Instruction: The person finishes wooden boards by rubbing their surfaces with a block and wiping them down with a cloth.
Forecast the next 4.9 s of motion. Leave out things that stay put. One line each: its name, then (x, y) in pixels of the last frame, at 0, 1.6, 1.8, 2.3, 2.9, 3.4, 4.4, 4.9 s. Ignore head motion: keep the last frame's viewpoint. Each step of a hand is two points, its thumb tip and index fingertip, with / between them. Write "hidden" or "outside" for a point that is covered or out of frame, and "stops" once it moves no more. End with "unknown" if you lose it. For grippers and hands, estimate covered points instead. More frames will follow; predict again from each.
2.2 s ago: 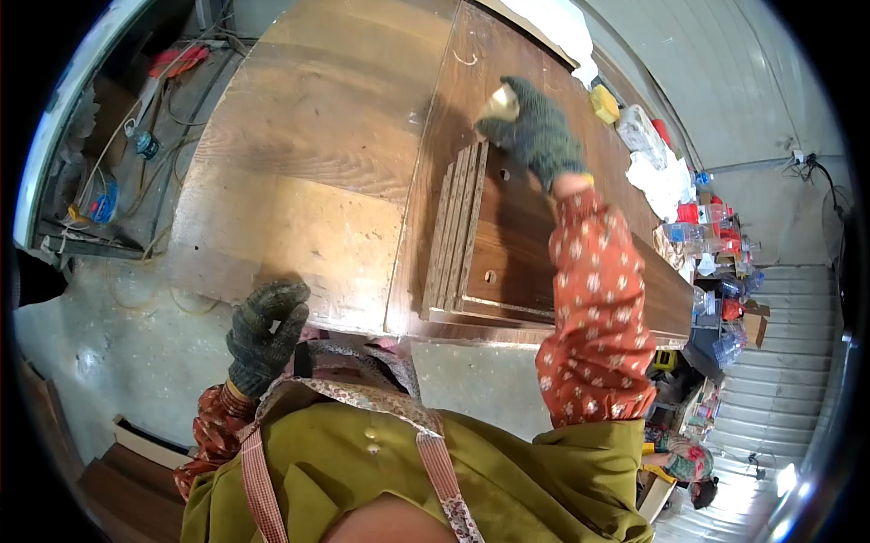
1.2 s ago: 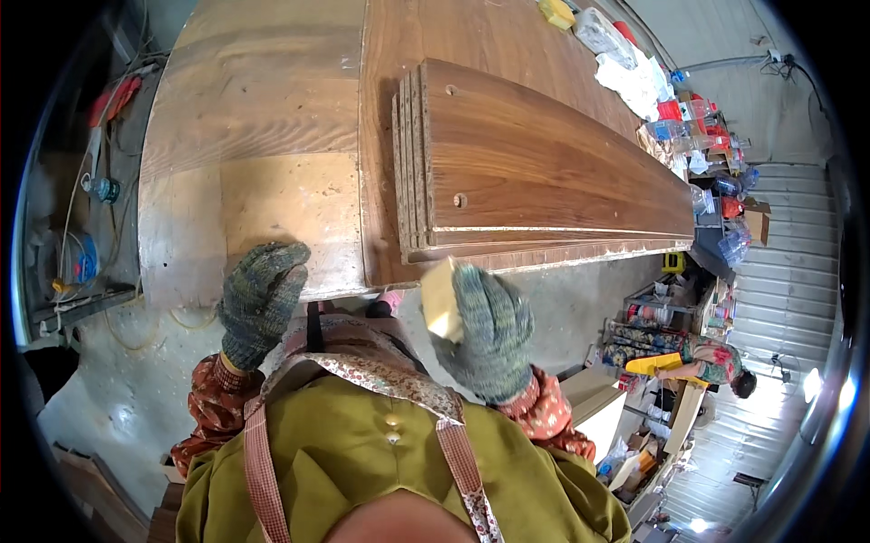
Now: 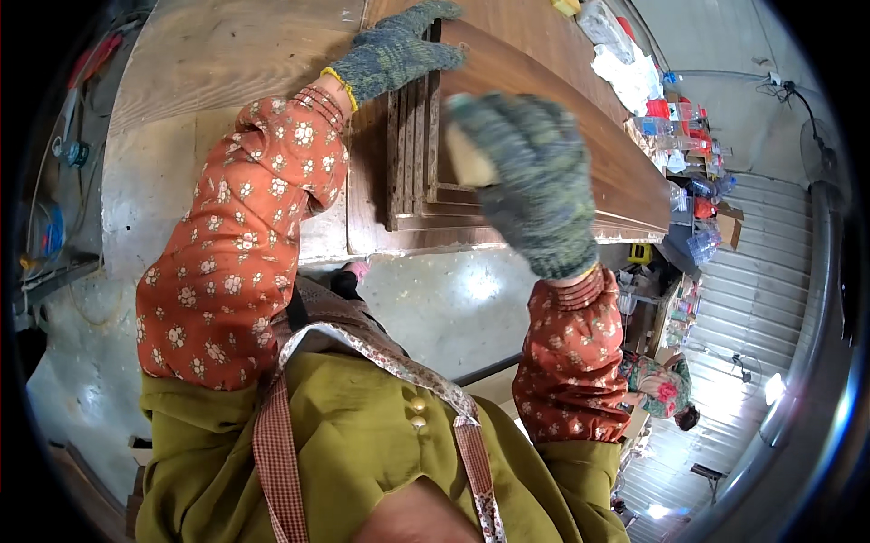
pale yellow sanding block: (470, 155) (548, 251) (576, 265) (630, 257) (643, 248) (664, 260) (672, 255) (666, 239)
left hand: (467, 51)/(453, 10) (459, 76)/(460, 36) (458, 76)/(461, 37) (427, 51)/(434, 15) (558, 113)/(564, 91) (543, 94)/(551, 76) (638, 176)/(645, 165) (642, 199)/(648, 184)
right hand: (486, 181)/(458, 114) (506, 257)/(556, 236) (550, 262)/(578, 248) (616, 243)/(637, 247) (632, 239)/(642, 239) (659, 246)/(666, 252) (665, 248)/(673, 247) (663, 240)/(675, 231)

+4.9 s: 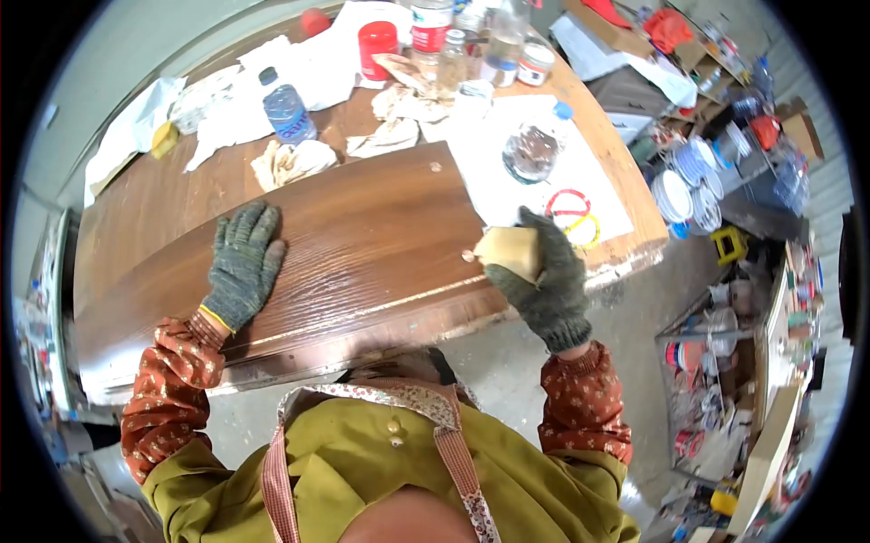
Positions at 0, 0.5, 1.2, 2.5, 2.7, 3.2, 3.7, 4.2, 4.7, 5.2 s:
pale yellow sanding block: (508, 251) (462, 102) (149, 229) (306, 158) (644, 132) (98, 290) (44, 339) (46, 336) hidden (74, 293)
long brown wooden board: (292, 258) (292, 258) (292, 258) (283, 250) (269, 246) (183, 265) (188, 237) (162, 249) (218, 235) (242, 256)
left hand: (277, 248)/(273, 212) (175, 368)/(160, 344) (156, 352)/(140, 326) (68, 304)/(68, 298) (68, 303)/(69, 296) (70, 322)/(55, 308) (55, 328)/(46, 312) (65, 330)/(60, 310) (74, 341)/(69, 328) (80, 349)/(82, 345)
right hand: (498, 261)/(530, 209) (447, 116)/(464, 83) (141, 247)/(152, 205) (301, 161)/(379, 67) (601, 108)/(687, 132) (108, 281)/(86, 259) unknown

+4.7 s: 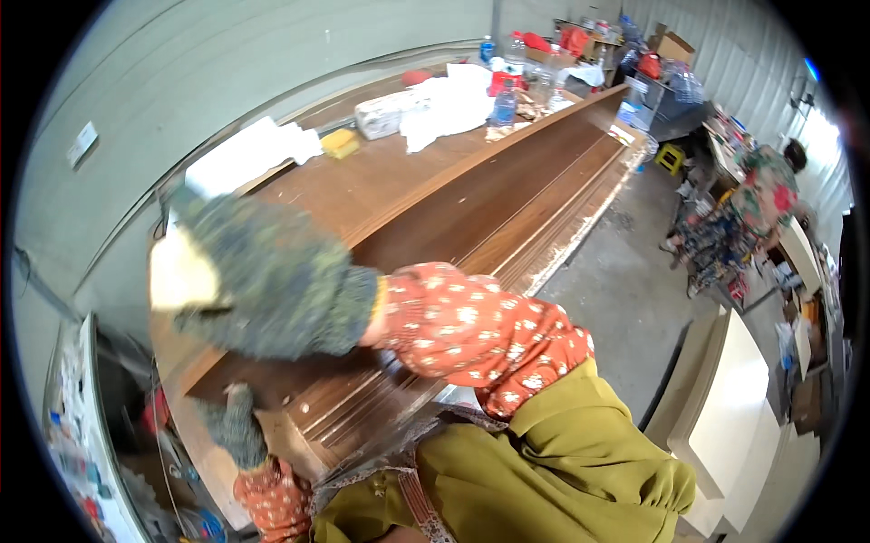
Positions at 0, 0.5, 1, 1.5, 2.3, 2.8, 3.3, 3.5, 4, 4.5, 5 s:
pale yellow sanding block: (182, 271) (271, 271) (362, 259) (570, 220) (487, 130) (456, 136) stops
long brown wooden board: (428, 224) (429, 260) (424, 312) (430, 291) (391, 319) stops
stained beige wiping cloth: (506, 130) (506, 130) (506, 130) (506, 130) (506, 130) (506, 130) (502, 108) (486, 224) (393, 333) (336, 343) (301, 406)
left hand: (232, 391)/(207, 376) (219, 430)/(219, 425) (240, 433)/(220, 430) (468, 357)/(441, 321) (472, 350)/(439, 323) (534, 318)/(507, 313) (517, 307)/(479, 319) (515, 225)/(470, 230) (419, 331)/(396, 321) (361, 373)/(337, 351) (294, 382)/(272, 375)
right hand: (193, 343)/(173, 198) (260, 294)/(278, 241) (356, 266)/(374, 227) (564, 227)/(577, 188) (486, 134)/(482, 115) (479, 138)/(474, 127) (515, 103)/(516, 102) (528, 233)/(498, 229) (447, 207)/(425, 197) (456, 189)/(451, 185) (447, 192)/(447, 191)

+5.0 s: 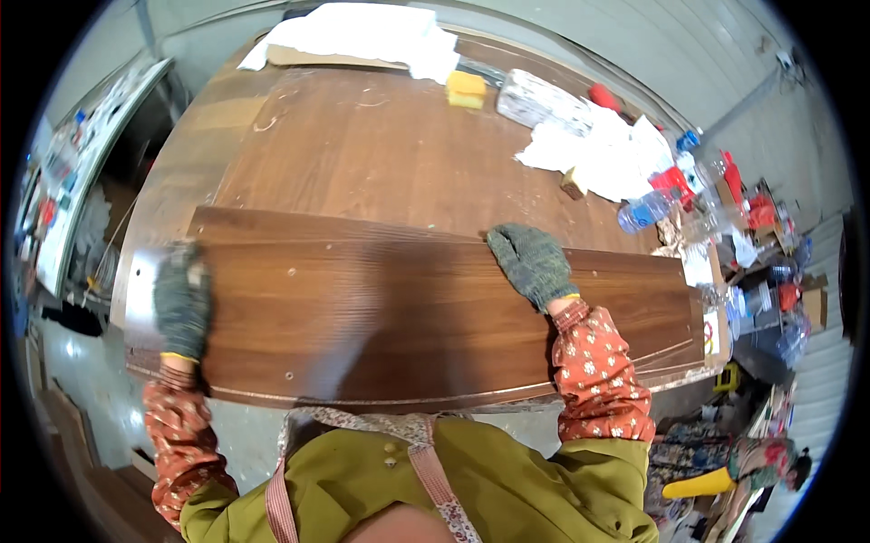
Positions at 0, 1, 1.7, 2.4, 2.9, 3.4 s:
pale yellow sanding block: (575, 183) (533, 198) (143, 216) (450, 188) (576, 255) (670, 390)
stained beige wiping cloth: (197, 294) (130, 319) (171, 293) (271, 223) (222, 216) (536, 247)
left hand: (201, 274)/(192, 252) (138, 313)/(121, 308) (167, 299)/(140, 274) (246, 238)/(247, 215) (205, 217)/(202, 204) (550, 259)/(539, 246)
right hand: (503, 232)/(508, 230) (525, 203)/(537, 154) (144, 234)/(154, 190) (420, 197)/(455, 161) (559, 278)/(605, 246) (673, 398)/(692, 383)

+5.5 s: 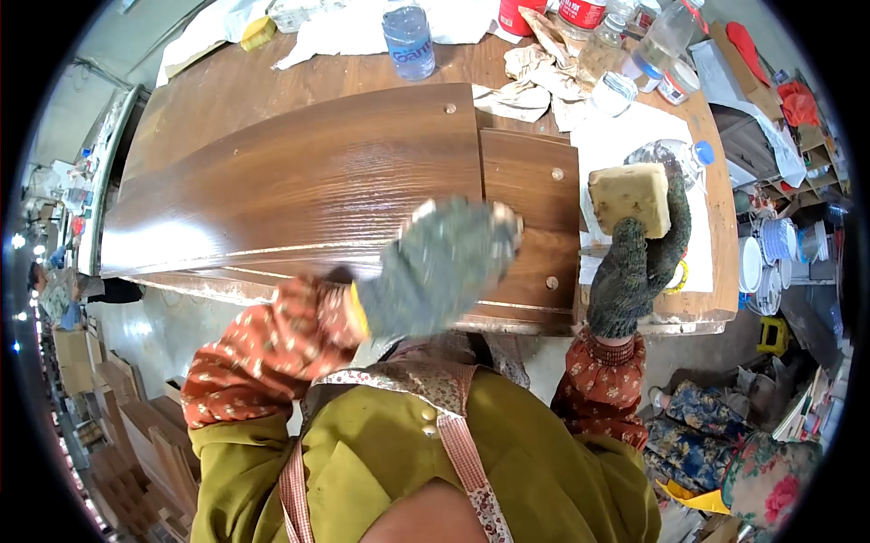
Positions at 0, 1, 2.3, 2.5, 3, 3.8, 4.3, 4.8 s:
pale yellow sanding block: (629, 200) (397, 54) (426, 68) (396, 76) (366, 83) (441, 64) (476, 62) (177, 262)
stained beige wiping cloth: (500, 220) (293, 259) (206, 238) (360, 272) (407, 285) (181, 264) (197, 280) (161, 281)
left hand: (477, 240)/(497, 209) (319, 306)/(314, 269) (220, 269)/(205, 234) (406, 290)/(387, 248) (436, 287)/(433, 254) (187, 260)/(170, 237) (189, 262)/(168, 241) (149, 282)/(135, 270)
right hand: (624, 220)/(669, 190) (414, 58)/(407, 35) (439, 62)/(443, 39) (412, 66)/(411, 49) (381, 72)/(390, 48) (466, 66)/(462, 49) (487, 52)/(490, 41) (197, 270)/(170, 244)

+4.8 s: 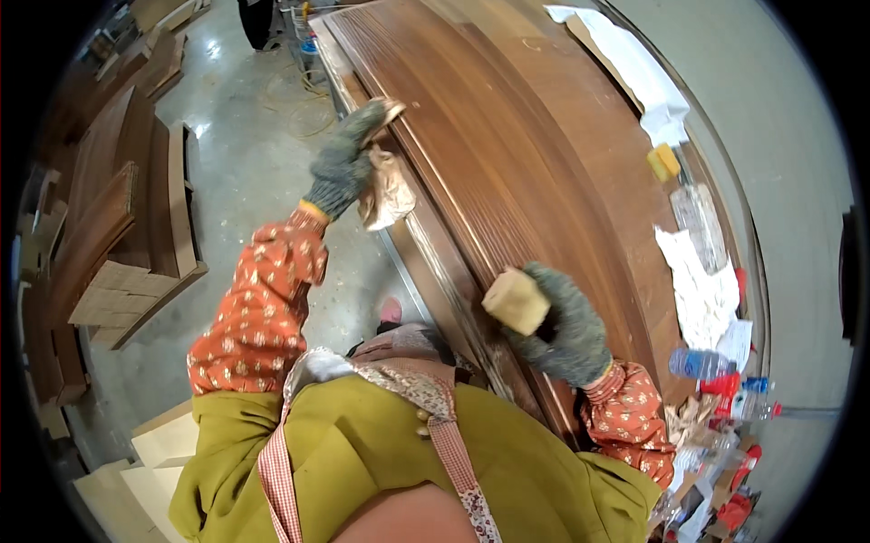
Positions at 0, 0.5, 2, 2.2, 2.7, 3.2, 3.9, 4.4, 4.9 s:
pale yellow sanding block: (517, 301) (379, 62) (470, 221) (413, 140) (601, 499) (688, 407) stops
stained beige wiping cloth: (386, 176) (304, 254) (336, 19) (380, 45) (293, 7) (576, 217) (584, 391) (599, 434) (626, 441)
left hand: (369, 149)/(378, 113) (278, 241)/(269, 216) (324, 25)/(331, 1) (375, 61)/(398, 46) (300, 5)/outside (567, 183)/(586, 163) (585, 232)/(600, 218) (584, 232)/(608, 226) (583, 233)/(606, 227)
right hand: (513, 331)/(533, 276) (378, 86)/(386, 43) (410, 188)/(466, 162) (368, 127)/(419, 91) (607, 490)/(617, 522) (595, 313)/(675, 302) (568, 396)/(584, 393) (590, 437)/(603, 437) (628, 452)/(639, 448)

